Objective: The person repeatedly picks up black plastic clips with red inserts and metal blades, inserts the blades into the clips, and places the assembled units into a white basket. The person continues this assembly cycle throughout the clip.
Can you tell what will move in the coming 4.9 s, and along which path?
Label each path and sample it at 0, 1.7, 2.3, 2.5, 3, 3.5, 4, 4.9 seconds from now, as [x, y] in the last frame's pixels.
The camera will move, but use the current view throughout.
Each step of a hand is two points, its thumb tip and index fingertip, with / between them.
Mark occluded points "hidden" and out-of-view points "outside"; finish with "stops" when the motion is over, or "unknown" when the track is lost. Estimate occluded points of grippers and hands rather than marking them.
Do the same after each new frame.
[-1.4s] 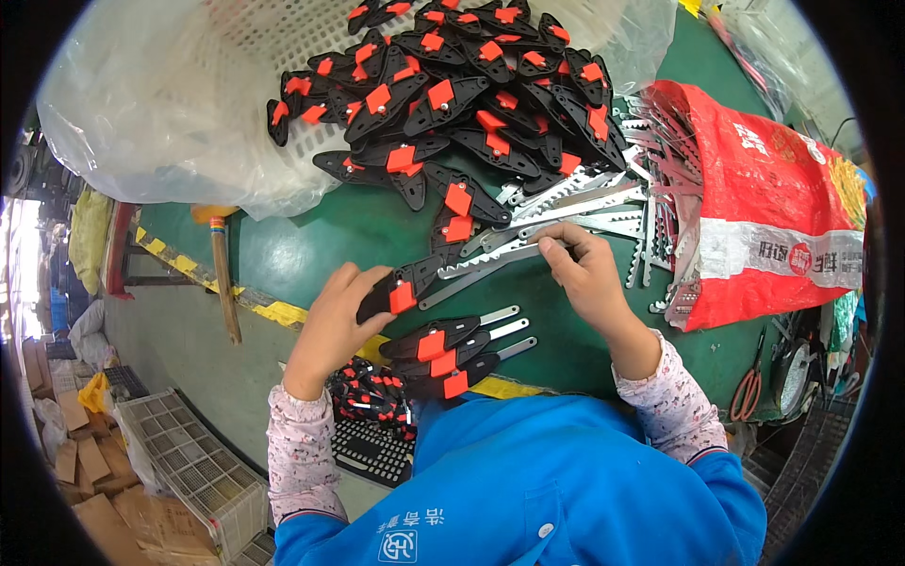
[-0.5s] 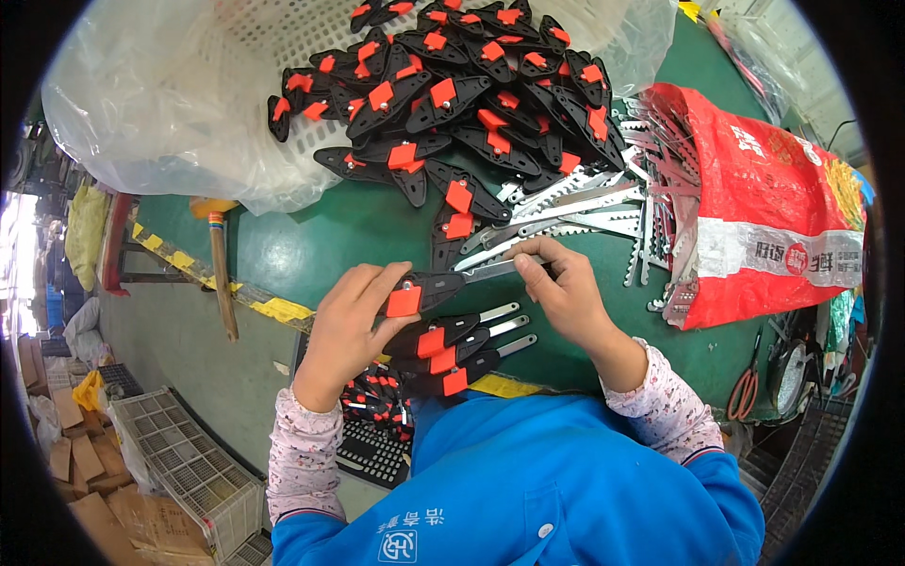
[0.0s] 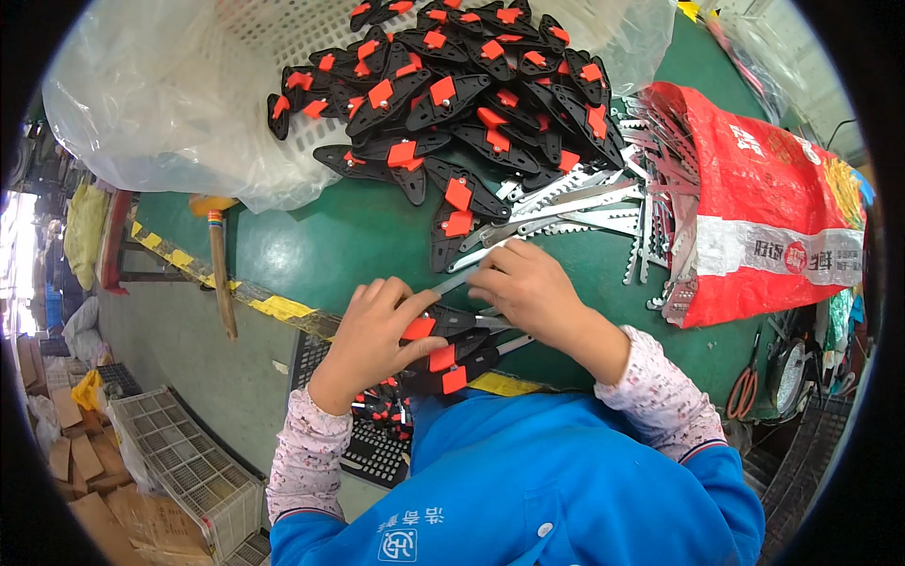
black and red clip with blade: [454, 379] [454, 379] [454, 379] [454, 379] [408, 372] hidden hidden hidden
black and red clip with blade: [441, 358] [441, 358] [441, 358] [441, 358] [408, 366] hidden hidden hidden
black and red clip with blade: [431, 339] [431, 339] [431, 339] [425, 345] [410, 360] hidden hidden hidden
black clip with red insert: [420, 325] [428, 305] [417, 331] [414, 339] [406, 356] hidden hidden hidden
notched metal blade: [484, 321] [503, 295] [503, 295] [503, 295] [436, 344] hidden hidden hidden
black clip with red insert: [455, 225] [423, 275] [441, 296] [452, 306] [407, 351] hidden hidden hidden
notched metal blade: [458, 280] [545, 253] [518, 274] [519, 283] [430, 342] hidden hidden hidden
black clip with red insert: [460, 194] [460, 194] [460, 194] [460, 194] [455, 207] [410, 300] [418, 300] [427, 302]
left hand: [439, 342]/[434, 295] [420, 298]/[430, 245] [439, 319]/[451, 263] [469, 328]/[469, 261] [407, 392]/[402, 345] [422, 318]/[401, 269] [430, 316]/[411, 266] [448, 328]/[428, 271]
right hand: [478, 296]/[478, 285] [575, 235]/[552, 240] [526, 263]/[499, 264] [521, 274]/[494, 274] [473, 237]/[472, 208] [487, 281]/[480, 271] [474, 218]/[472, 205] [563, 197]/[547, 192]

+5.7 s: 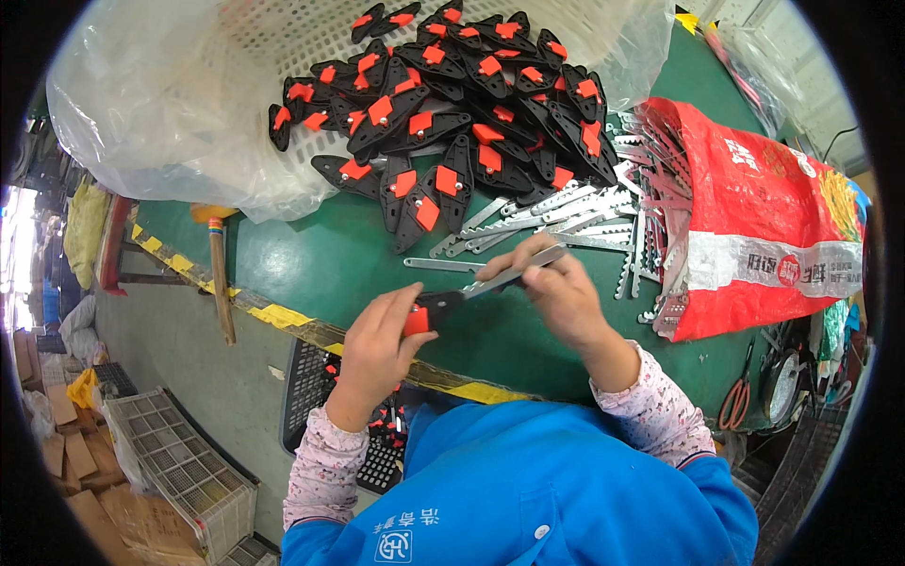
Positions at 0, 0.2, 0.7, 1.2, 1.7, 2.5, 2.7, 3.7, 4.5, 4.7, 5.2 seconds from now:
black clip with red insert: [417, 317] [426, 320] [431, 351] [431, 359] stops
notched metal blade: [509, 275] [488, 289] [486, 338] [492, 343] stops
black clip with red insert: [424, 214] [424, 214] [424, 214] [421, 225] [432, 287] [440, 335] [433, 330] stops
notched metal blade: [454, 265] [454, 265] [455, 265] [515, 271] [531, 237] [496, 322] stops
black clip with red insert: [450, 180] [450, 180] [450, 180] [450, 180] [450, 180] [455, 197] [438, 244] [396, 303] [429, 313] [427, 309] [419, 296]
notched metal blade: hidden hidden hidden hidden hidden hidden hidden [487, 265] [487, 297] [486, 293] [481, 282]
black clip with red insert: [400, 185] [400, 185] [400, 185] [400, 185] [400, 185] [400, 185] [400, 185] [400, 185] [400, 185] [400, 185] [397, 231]
left hand: [432, 337]/[415, 284] [448, 338]/[428, 287] [453, 360]/[437, 326] [424, 244]/[408, 196] [426, 317]/[425, 261] [457, 352]/[451, 306] [436, 313]/[420, 266] [406, 321]/[393, 270] [451, 336]/[438, 288] [443, 291]/[412, 260] [397, 260]/[374, 230]
right hand: [524, 273]/[511, 268] [506, 278]/[485, 275] [476, 276]/[479, 268] [511, 281]/[511, 266] [516, 240]/[501, 236] [488, 232]/[491, 210] [487, 258]/[485, 234] [495, 264]/[486, 254] [482, 321]/[485, 294] [468, 337]/[468, 315] [478, 223]/[472, 214]

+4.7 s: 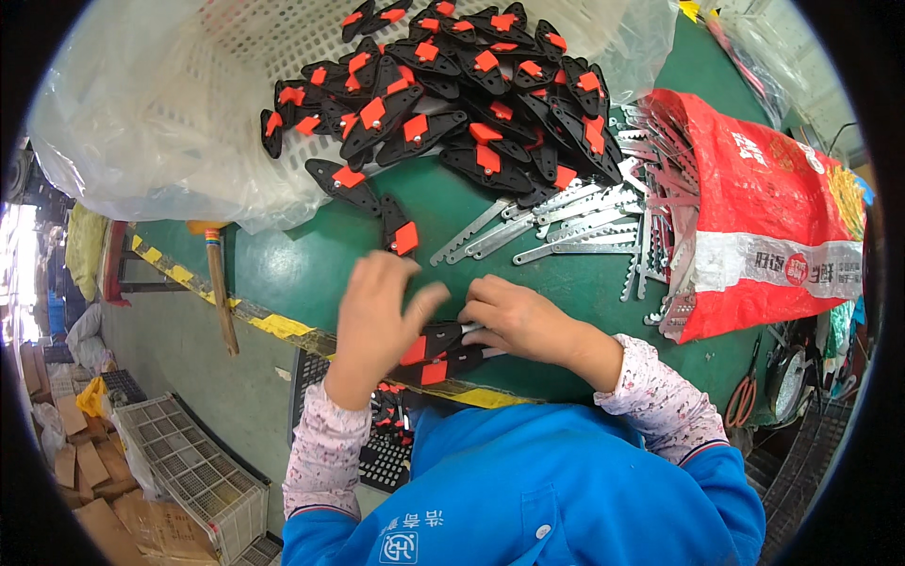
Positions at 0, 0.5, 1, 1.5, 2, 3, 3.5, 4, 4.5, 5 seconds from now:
notched metal blade: [492, 352] [492, 352] [492, 352] [492, 352] [492, 352] [492, 352] [451, 360] hidden hidden hidden
black clip with red insert: [416, 347] [416, 347] [416, 347] [416, 347] [416, 347] [416, 347] [421, 367] hidden hidden hidden
notched metal blade: [496, 325] [496, 325] [496, 325] [496, 325] [496, 325] [465, 347] [453, 355] hidden hidden hidden
black clip with red insert: [427, 318] [419, 305] [419, 305] [419, 305] [419, 305] [433, 299] [418, 357] hidden hidden hidden
notched metal blade: [487, 299] [482, 288] [482, 288] [482, 288] [482, 288] [486, 289] [462, 343] hidden hidden hidden
black clip with red insert: [403, 238] [394, 242] [428, 293] [388, 316] [420, 363] [453, 326] [418, 361] hidden hidden hidden
notched metal blade: [470, 231] [452, 237] [465, 225] [493, 277] [487, 347] [463, 350] [454, 352] hidden hidden hidden
heap of black and red clips: [496, 113] [496, 113] [496, 113] [496, 113] [496, 113] [496, 113] [496, 113] [463, 155] [463, 185] [463, 206]
left hand: [443, 297]/[411, 266] [396, 266]/[372, 236] [426, 324]/[399, 254] [406, 329]/[386, 267] [428, 381]/[425, 326] [410, 322]/[413, 279] [425, 386]/[425, 348] [355, 262]/[309, 214] [385, 175]/[359, 135] [410, 325]/[354, 256]
right hand: [470, 343]/[470, 321] [478, 225]/[471, 216] [463, 251]/[458, 250] [501, 288]/[498, 265] [508, 347]/[498, 326] [487, 295]/[491, 282] [508, 242]/[515, 212] [449, 215]/[448, 156] [519, 111]/[542, 80] [606, 169]/[625, 133]

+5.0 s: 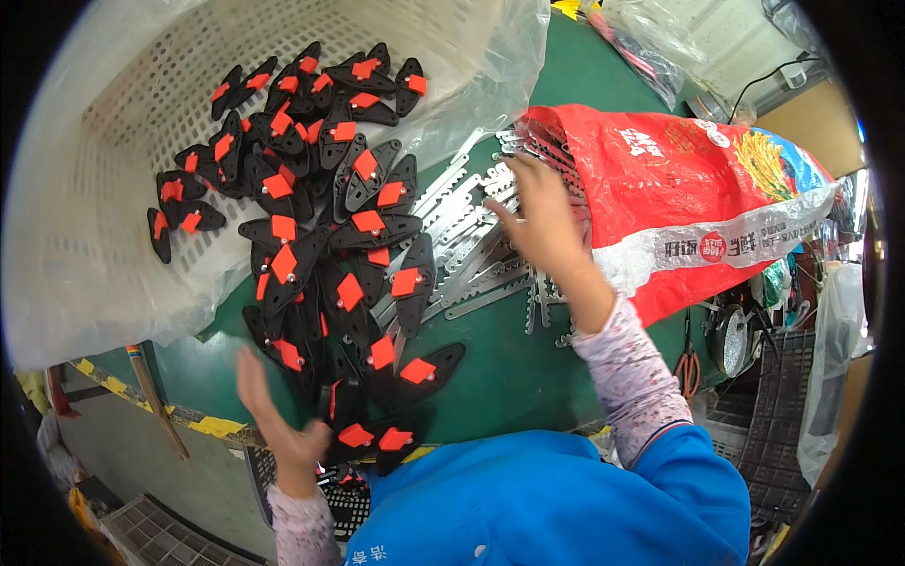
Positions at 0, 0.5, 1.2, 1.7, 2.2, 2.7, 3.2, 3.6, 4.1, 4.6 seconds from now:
heap of black and red clips: [346, 283] [345, 292] [335, 303] stops
red woven sack: [676, 205] [676, 205] [681, 230] [672, 286] stops
black clip with red insert: [396, 439] [398, 388] [408, 406] [410, 415] [393, 452] [390, 458] [405, 463] [414, 466] [420, 475] [420, 475]
notched metal blade: hidden hidden hidden [534, 328] [443, 373] [436, 418] [453, 427] [466, 436] [463, 429] [463, 429]
black clip with red insert: hidden hidden [353, 390] [353, 390] [353, 390] [353, 390] [353, 390] [353, 390] [349, 393] [373, 422]
notched metal blade: hidden hidden hidden hidden hidden [456, 397] [456, 397] [446, 380] [465, 389] [450, 394]
left hand: [327, 409]/[258, 356] [401, 392]/[375, 354] [423, 436]/[388, 403] [424, 418]/[393, 398] [405, 440]/[378, 413] [409, 447]/[373, 413] [414, 457]/[389, 423] [424, 448]/[404, 422] [378, 416]/[348, 391] [362, 423]/[362, 398]
right hand: [486, 204]/[500, 162] [449, 313]/[446, 279] [620, 289]/[606, 247] [560, 331]/[559, 320] [460, 367]/[438, 356] [451, 409]/[427, 395] [466, 424]/[471, 408] [456, 362]/[452, 349] [468, 382]/[466, 368] [461, 381]/[457, 370]

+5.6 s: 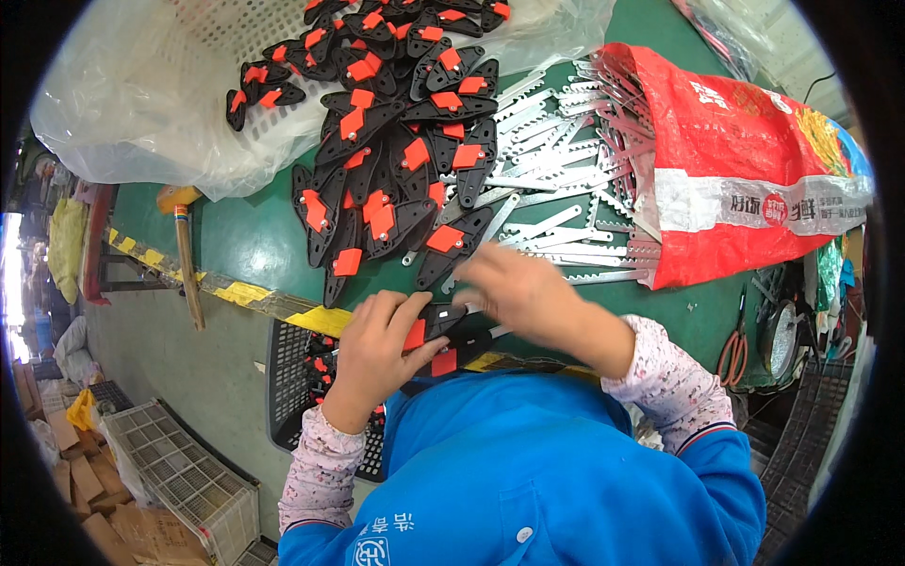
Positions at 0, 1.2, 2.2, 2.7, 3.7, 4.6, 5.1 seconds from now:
black clip with red insert: [444, 359] [444, 359] [479, 346] hidden hidden hidden hidden
black clip with red insert: [414, 331] [422, 344] [476, 330] hidden hidden hidden hidden
notched metal blade: [474, 307] [478, 310] [493, 312] hidden hidden hidden hidden
black clip with red insert: [447, 241] [377, 323] [461, 320] hidden hidden hidden hidden
notched metal blade: hidden [446, 258] [492, 304] hidden hidden hidden hidden
black clip with red insert: [345, 262] [345, 262] [345, 262] [345, 262] [413, 323] [399, 327] [415, 327]
notched metal blade: hidden hidden [532, 239] [457, 243] [454, 292] [469, 297] hidden
left hand: [443, 343]/[427, 299] [398, 328]/[364, 289] [487, 357]/[471, 303] [349, 299]/[311, 277] [399, 319]/[333, 274] [412, 343]/[398, 292] [439, 345]/[422, 294]
right hand: [460, 304]/[465, 275] [457, 259]/[454, 253] [510, 309]/[502, 273] [481, 250]/[479, 244] [468, 321]/[451, 285] [496, 306]/[488, 286] [446, 335]/[440, 291]

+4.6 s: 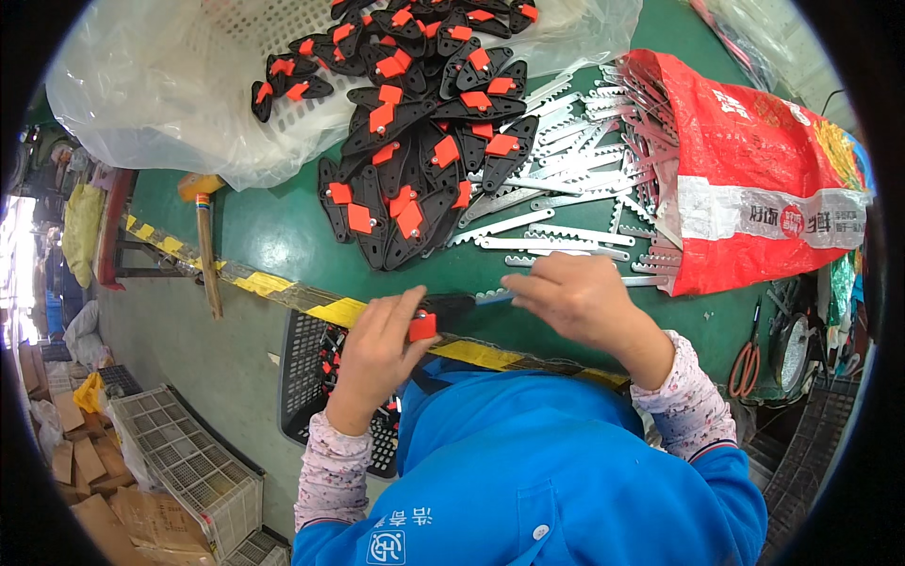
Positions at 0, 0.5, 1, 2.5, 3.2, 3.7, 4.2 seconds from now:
black clip with red insert: [423, 323] [440, 323] [458, 345] stops
notched metal blade: [493, 296] hidden hidden [513, 310] stops
black clip with red insert: [410, 219] [410, 219] [394, 303] [409, 313] [411, 327] [413, 336] [413, 336]
notched metal blade: hidden hidden hidden [461, 261] [469, 289] [474, 309] [474, 309]
black clip with red insert: [460, 197] [460, 197] [460, 197] [460, 197] [443, 306] [418, 297] [437, 311]
notched metal blade: hidden hidden [561, 262] [561, 262] [561, 262] [551, 265] [496, 292]
left hand: [434, 339]/[422, 287] [460, 343]/[447, 291] [422, 317]/[387, 278] [432, 318]/[414, 281] [431, 318]/[426, 260] [429, 314]/[417, 258] [445, 330]/[440, 270]
right hand: [519, 305]/[513, 285] [469, 332]/[465, 288] [432, 328]/[408, 296] [458, 257]/[463, 233] [457, 324]/[451, 283] [547, 253]/[552, 242] [501, 295]/[502, 279]

